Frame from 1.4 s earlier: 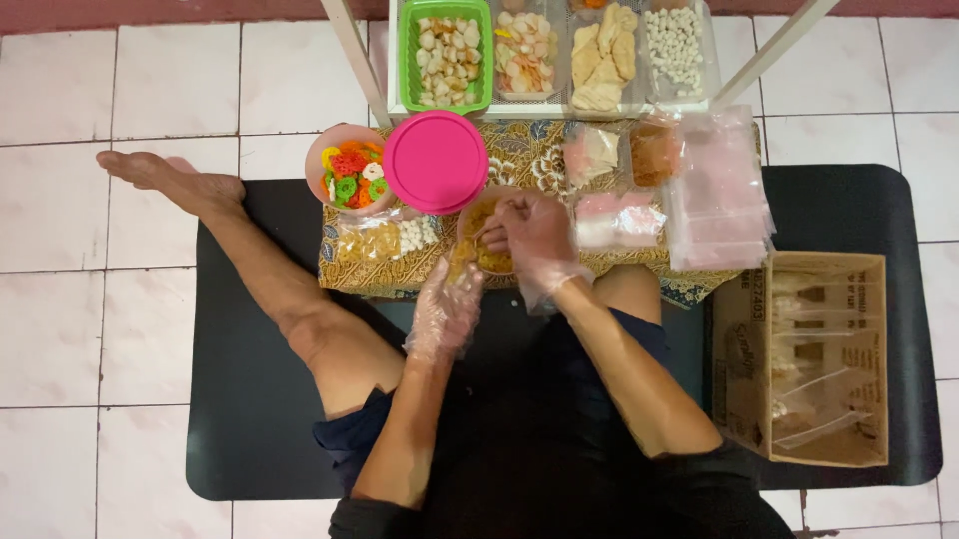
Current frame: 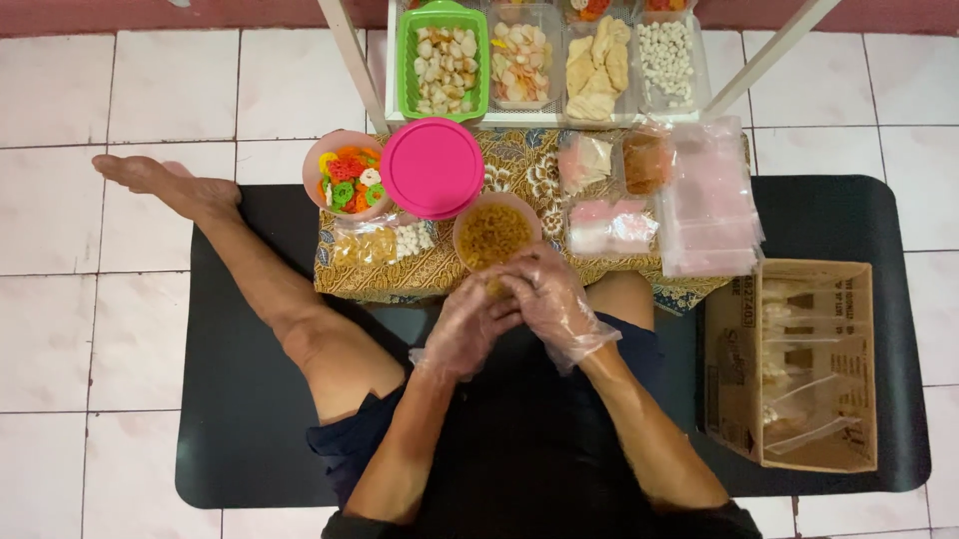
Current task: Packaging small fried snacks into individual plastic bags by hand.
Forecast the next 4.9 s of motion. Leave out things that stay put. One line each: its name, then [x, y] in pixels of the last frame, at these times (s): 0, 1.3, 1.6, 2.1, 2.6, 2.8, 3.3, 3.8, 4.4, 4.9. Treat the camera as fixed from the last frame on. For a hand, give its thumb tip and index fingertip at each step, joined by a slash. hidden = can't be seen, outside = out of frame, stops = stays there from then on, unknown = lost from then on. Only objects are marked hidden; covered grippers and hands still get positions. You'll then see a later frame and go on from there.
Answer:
small clear bag of fried snacks: [498, 290] [507, 304] [512, 301] [510, 308] [507, 307] [506, 306] [511, 304] [520, 312] [520, 315] [520, 320]
left hand: [485, 282]/[503, 271] [508, 294]/[503, 277] [508, 295]/[505, 283] [506, 289]/[505, 281] [509, 283]/[508, 277] [503, 279]/[501, 272] [503, 283]/[500, 276] [520, 296]/[501, 272] [515, 301]/[499, 271] [512, 302]/[500, 276]
right hand: [501, 276]/[503, 274] [513, 290]/[514, 286] [521, 288]/[516, 280] [527, 294]/[534, 273] [513, 298]/[525, 275] [512, 302]/[526, 277] [520, 289]/[530, 269] [532, 289]/[541, 272] stops

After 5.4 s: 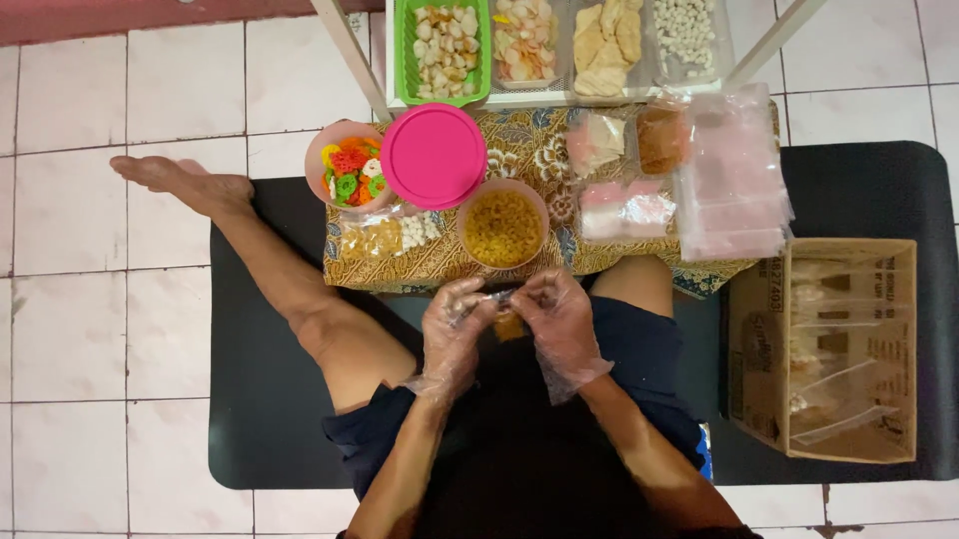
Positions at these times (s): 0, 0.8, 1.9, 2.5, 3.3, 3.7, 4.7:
small clear bag of fried snacks: [506, 317] [512, 306] [385, 228] [400, 230] stops
small clear plastic bag: hidden hidden hidden hidden [637, 213] [636, 216] [579, 266]
left hand: [496, 304]/[478, 282] [513, 319]/[496, 292] [392, 233]/[381, 229] [407, 247]/[388, 239] [471, 308]/[453, 287] [471, 313]/[452, 293] [523, 319]/[501, 278]
right hand: [518, 296]/[530, 285] [526, 290]/[541, 283] [591, 310]/[597, 309] [658, 226]/[666, 222] [647, 213]/[662, 204] [625, 214]/[654, 201] [600, 270]/[620, 257]

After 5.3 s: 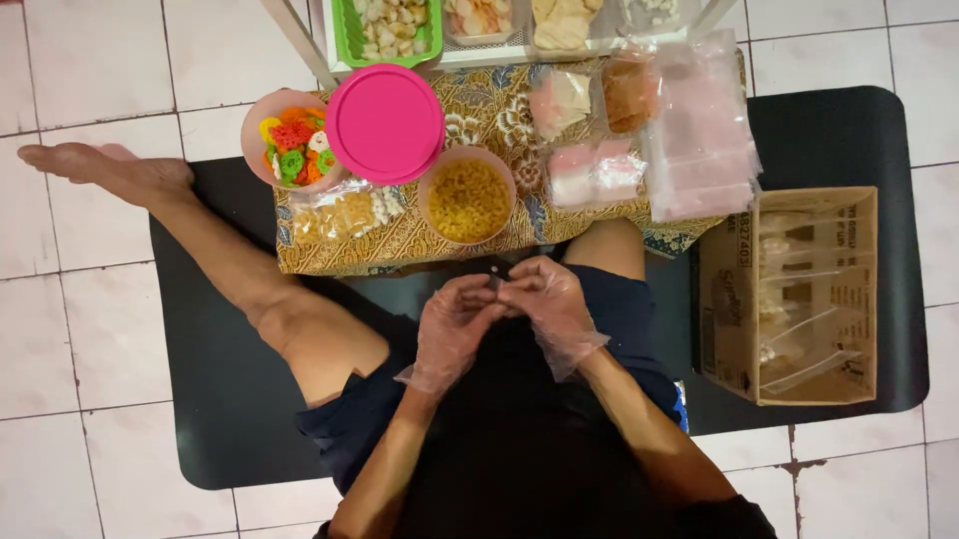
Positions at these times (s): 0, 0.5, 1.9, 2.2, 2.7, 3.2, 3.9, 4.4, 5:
small clear plastic bag: [496, 281] [498, 278] [478, 287] [478, 295] [490, 313] [473, 325] [480, 318] [471, 309] [456, 298]
left hand: [503, 307]/[484, 274] [504, 308]/[486, 285] [471, 297]/[463, 289] [473, 305]/[470, 301] [497, 328]/[482, 298] [463, 316]/[470, 312] [477, 324]/[485, 312] [474, 315]/[471, 300] [448, 301]/[450, 300]
right hand: [499, 291]/[513, 275] [501, 291]/[510, 274] [494, 308]/[478, 301] [500, 306]/[490, 307] [488, 325]/[485, 322] [474, 352]/[470, 335] [480, 318]/[483, 316] [480, 321]/[481, 320] [459, 303]/[457, 305]

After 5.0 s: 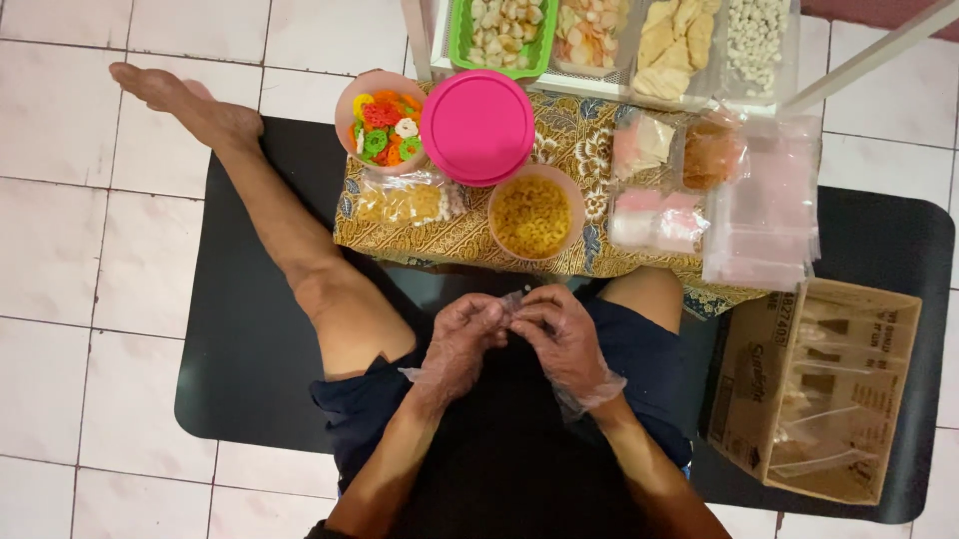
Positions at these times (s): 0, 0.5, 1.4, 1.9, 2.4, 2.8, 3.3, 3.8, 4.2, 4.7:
small clear plastic bag: [509, 305] [491, 279] [487, 268] [482, 264] [472, 256] [463, 254] [465, 233] [472, 234] [470, 236] [462, 237]
small clear plastic spoon: hidden hidden [545, 213] [547, 211] [530, 207] [528, 210] [535, 216] [557, 205] [555, 201] [523, 207]
left hand: [498, 307]/[498, 306] [481, 282]/[475, 272] [482, 270]/[475, 254] [494, 283]/[478, 247] [476, 273]/[469, 245] [466, 264]/[463, 242] [466, 246]/[459, 225] [478, 246]/[470, 225] [477, 247]/[470, 228] [466, 245]/[460, 229]
right hand: [517, 311]/[513, 313] [555, 227]/[559, 225] [548, 199]/[551, 204] [558, 188]/[555, 187] [538, 195]/[537, 197] [537, 193]/[537, 197] [557, 192]/[559, 184] [581, 187]/[579, 183] [568, 178]/[569, 176] [532, 183]/[532, 183]

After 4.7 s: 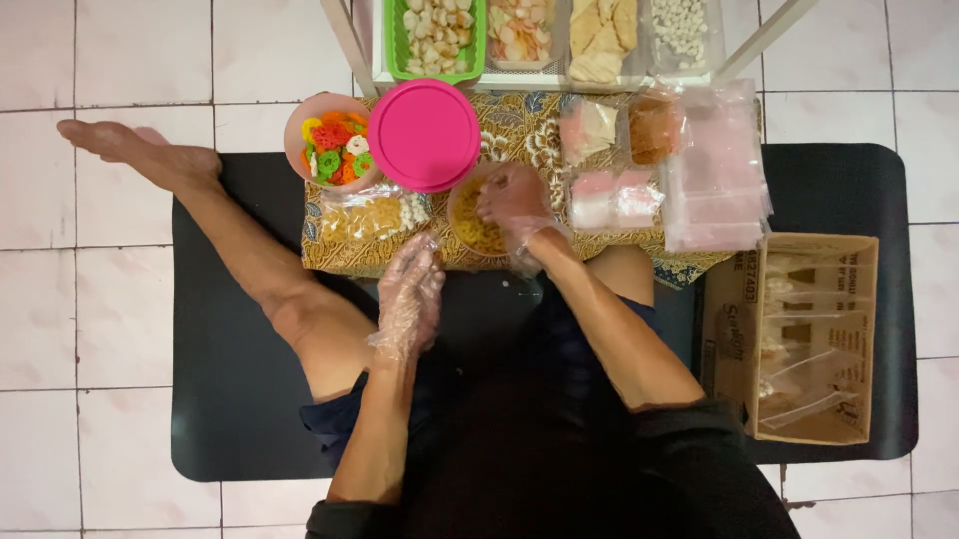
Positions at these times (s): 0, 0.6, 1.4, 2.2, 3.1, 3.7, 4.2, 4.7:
small clear plastic bag: [426, 246] [427, 246] [453, 251] [456, 245] [426, 260] [423, 260] [433, 251] [445, 249]
small clear plastic spoon: [481, 208] [486, 214] [501, 219] [476, 227] [480, 201] [489, 217] [513, 194] [521, 194]
left hand: [430, 253]/[422, 238] [431, 251]/[425, 236] [464, 252]/[451, 232] [490, 257]/[451, 215] [451, 261]/[423, 235] [445, 258]/[420, 237] [456, 249]/[432, 228] [469, 244]/[446, 223]
right hand: [486, 183]/[486, 183] [497, 183]/[498, 185] [525, 193]/[526, 191] [483, 198]/[487, 195] [476, 180]/[470, 179] [510, 182]/[507, 182] [537, 174]/[539, 172] [545, 174]/[545, 172]

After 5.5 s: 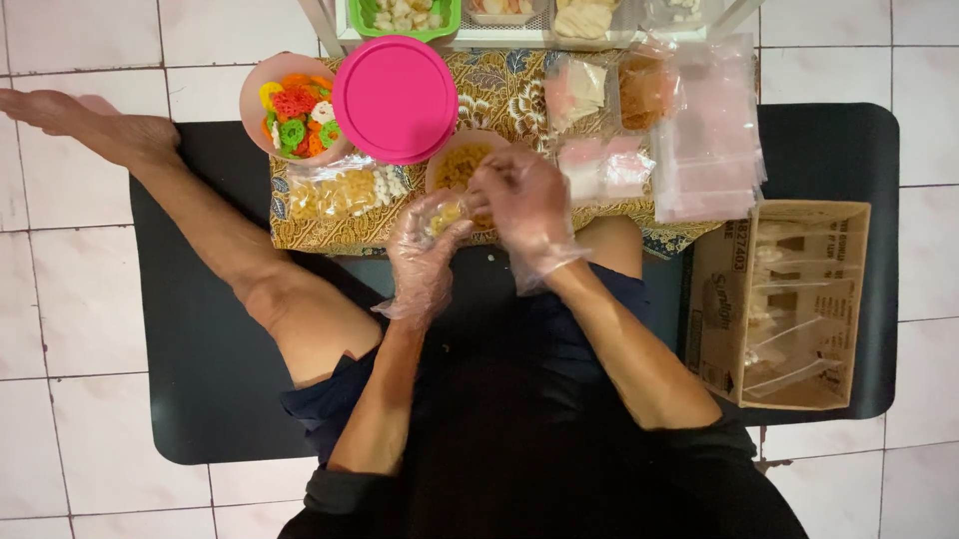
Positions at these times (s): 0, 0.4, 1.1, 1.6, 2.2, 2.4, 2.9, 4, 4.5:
small clear plastic bag: [441, 219] [424, 225] [409, 231] [403, 237] [400, 239] [400, 238] [395, 238] [428, 220] [411, 227]
small clear plastic spoon: [468, 202] [492, 161] [471, 178] [468, 178] [472, 175] [464, 182] [467, 186] [446, 201] [483, 158]
left hand: [470, 224]/[439, 195] [450, 228]/[417, 200] [439, 240]/[397, 205] [430, 240]/[391, 210] [429, 240]/[388, 212] [430, 242]/[391, 214] [424, 238]/[387, 212] [457, 228]/[417, 191] [444, 234]/[395, 197]
right hand: [480, 172]/[477, 167] [507, 142]/[499, 138] [483, 153]/[479, 152] [479, 155]/[478, 152] [488, 145]/[485, 146] [475, 149]/[474, 162] [481, 147]/[475, 153] [450, 167]/[447, 167] [488, 143]/[482, 139]

